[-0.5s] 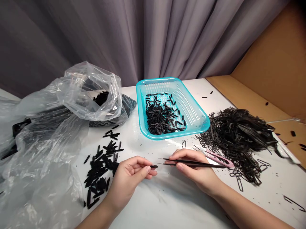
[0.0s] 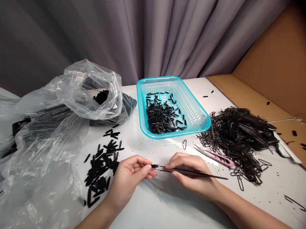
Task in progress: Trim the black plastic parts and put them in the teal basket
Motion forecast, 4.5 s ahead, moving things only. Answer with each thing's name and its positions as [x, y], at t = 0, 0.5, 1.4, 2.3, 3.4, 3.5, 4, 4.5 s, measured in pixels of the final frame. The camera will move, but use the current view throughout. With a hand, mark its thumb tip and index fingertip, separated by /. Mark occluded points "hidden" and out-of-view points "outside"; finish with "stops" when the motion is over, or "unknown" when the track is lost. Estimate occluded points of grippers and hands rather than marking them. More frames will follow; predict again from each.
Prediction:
black tweezers: [194, 173] [193, 173] [193, 173] [188, 172] [191, 171] [190, 169] [191, 169] [196, 154]
left hand: [151, 165]/[151, 166] [152, 166]/[152, 167] [152, 165]/[152, 168] [151, 166]/[152, 168] [153, 167]/[155, 168] [153, 167]/[155, 168] [151, 164]/[151, 166] [161, 157]/[164, 133]
right hand: [172, 174]/[165, 171] [172, 174]/[165, 172] [173, 174]/[165, 172] [170, 176]/[166, 178] [172, 172]/[165, 171] [171, 170]/[165, 171] [172, 171]/[169, 173] [177, 150]/[176, 156]

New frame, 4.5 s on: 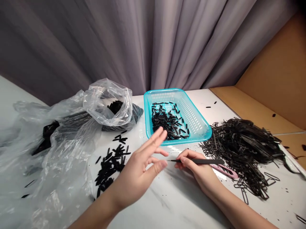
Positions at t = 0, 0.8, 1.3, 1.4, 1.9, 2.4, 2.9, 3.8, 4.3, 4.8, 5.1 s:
black tweezers: [197, 162] [200, 165] [196, 179] [196, 179] [195, 179] [190, 173] [194, 179] [191, 172] [187, 178] [194, 161] [199, 158]
small black plastic part: hidden [143, 161] [159, 172] [158, 171] [159, 172] [159, 174] [157, 169] [159, 173] [159, 172] [161, 172] hidden
left hand: [164, 160]/[166, 139] [142, 159]/[141, 161] [159, 170]/[159, 168] [159, 170]/[160, 168] [159, 172]/[160, 170] [158, 172]/[160, 172] [157, 169]/[160, 166] [159, 172]/[161, 169] [159, 172]/[161, 168] [161, 178]/[163, 178] [175, 168]/[189, 156]
right hand: [179, 157]/[178, 162] [181, 160]/[180, 163] [177, 179]/[172, 176] [176, 179]/[171, 177] [176, 179]/[170, 177] [175, 176]/[172, 178] [176, 179]/[171, 176] [174, 174]/[170, 175] [175, 182]/[173, 184] [179, 158]/[180, 164] [182, 154]/[183, 160]

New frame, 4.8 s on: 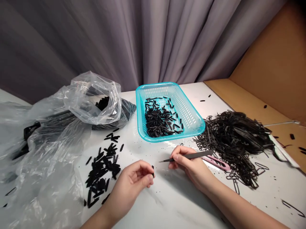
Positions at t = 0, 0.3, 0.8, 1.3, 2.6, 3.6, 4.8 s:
black tweezers: [187, 156] [192, 153] [189, 154] [186, 166] [184, 172] [179, 164] [185, 178]
left hand: [154, 176]/[155, 176] [165, 167]/[180, 153] [121, 146]/[124, 150] [150, 166]/[149, 164] [153, 171]/[154, 162] [155, 172]/[157, 165] [153, 169]/[155, 160]
right hand: [172, 155]/[173, 160] [175, 150]/[176, 156] [174, 151]/[175, 158] [170, 168]/[170, 164] [168, 174]/[164, 172] [166, 168]/[165, 169] [168, 176]/[162, 173]

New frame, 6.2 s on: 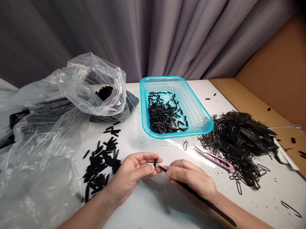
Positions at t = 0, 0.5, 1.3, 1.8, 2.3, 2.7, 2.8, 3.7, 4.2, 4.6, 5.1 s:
black tweezers: [196, 195] [198, 187] [193, 167] [185, 173] [200, 149] [200, 149] [199, 149] [200, 154] [198, 162] [198, 163] [195, 168]
small black plastic part: [155, 163] [155, 163] [156, 166] [156, 164] [177, 144] hidden hidden hidden hidden hidden hidden
small black plastic part: hidden hidden hidden hidden hidden hidden hidden [146, 173] [147, 161] [147, 162] [148, 164]
left hand: [157, 169]/[159, 159] [157, 167]/[160, 158] [159, 170]/[160, 161] [159, 167]/[160, 159] [170, 163]/[181, 158] [118, 137]/[120, 138] [113, 139]/[113, 139] [153, 161]/[156, 154] [155, 162]/[154, 161] [156, 163]/[155, 161] [160, 165]/[161, 159]
right hand: [177, 176]/[169, 174] [175, 178]/[167, 173] [175, 168]/[171, 167] [175, 179]/[173, 180] [187, 143]/[186, 149] [185, 143]/[184, 149] [185, 143]/[184, 150] [185, 149]/[184, 153] [180, 161]/[182, 158] [180, 163]/[180, 160] [176, 169]/[173, 168]

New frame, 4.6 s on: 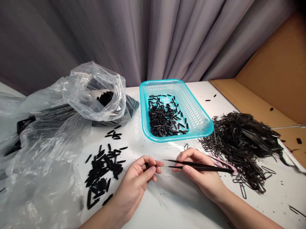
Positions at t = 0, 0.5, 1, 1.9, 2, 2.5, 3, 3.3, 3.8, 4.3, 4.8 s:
black tweezers: [198, 167] [196, 171] [195, 171] [195, 172] [195, 172] [191, 164] [196, 172] [197, 173] [193, 167] [195, 168] [198, 175]
left hand: [157, 167]/[156, 164] [161, 169]/[161, 162] [161, 171]/[163, 162] [161, 171]/[163, 163] [161, 170]/[163, 162] [162, 170]/[164, 162] [161, 170]/[163, 162] [162, 171]/[163, 162] stops
right hand: [180, 166]/[181, 163] [177, 172]/[173, 172] [175, 172]/[174, 173] [176, 171]/[173, 171] [176, 172]/[173, 172] [175, 167]/[174, 167] [178, 171]/[177, 171] [178, 173]/[175, 173] [175, 167]/[174, 168] [177, 168]/[177, 169] [178, 175]/[175, 174]

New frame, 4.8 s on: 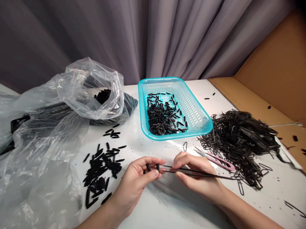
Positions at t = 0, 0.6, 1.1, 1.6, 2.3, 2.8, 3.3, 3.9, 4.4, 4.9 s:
black tweezers: [197, 173] [194, 166] [192, 163] [193, 163] [197, 153] [198, 149] [198, 149] [197, 159] [192, 160] [189, 167]
small black plastic part: [158, 167] [160, 171] [161, 175] [161, 177] [162, 170] hidden hidden hidden hidden hidden
small black plastic part: [148, 167] [150, 170] [151, 172] [151, 173] [151, 170] [150, 126] [149, 163] [152, 165] [155, 168] [157, 167]
left hand: [162, 171]/[163, 162] [163, 174]/[166, 165] [163, 179]/[165, 169] [163, 180]/[166, 170] [163, 174]/[160, 169] [162, 127]/[162, 114] [161, 159]/[152, 164] [158, 166]/[153, 161] [159, 171]/[160, 168] [162, 174]/[162, 164]
right hand: [176, 173]/[174, 172] [176, 169]/[175, 170] [177, 168]/[177, 169] [177, 169]/[177, 170] [183, 153]/[183, 156] [183, 146]/[184, 152] [184, 147]/[185, 153] [181, 159]/[180, 156] [179, 165]/[178, 160] [175, 171]/[173, 171]

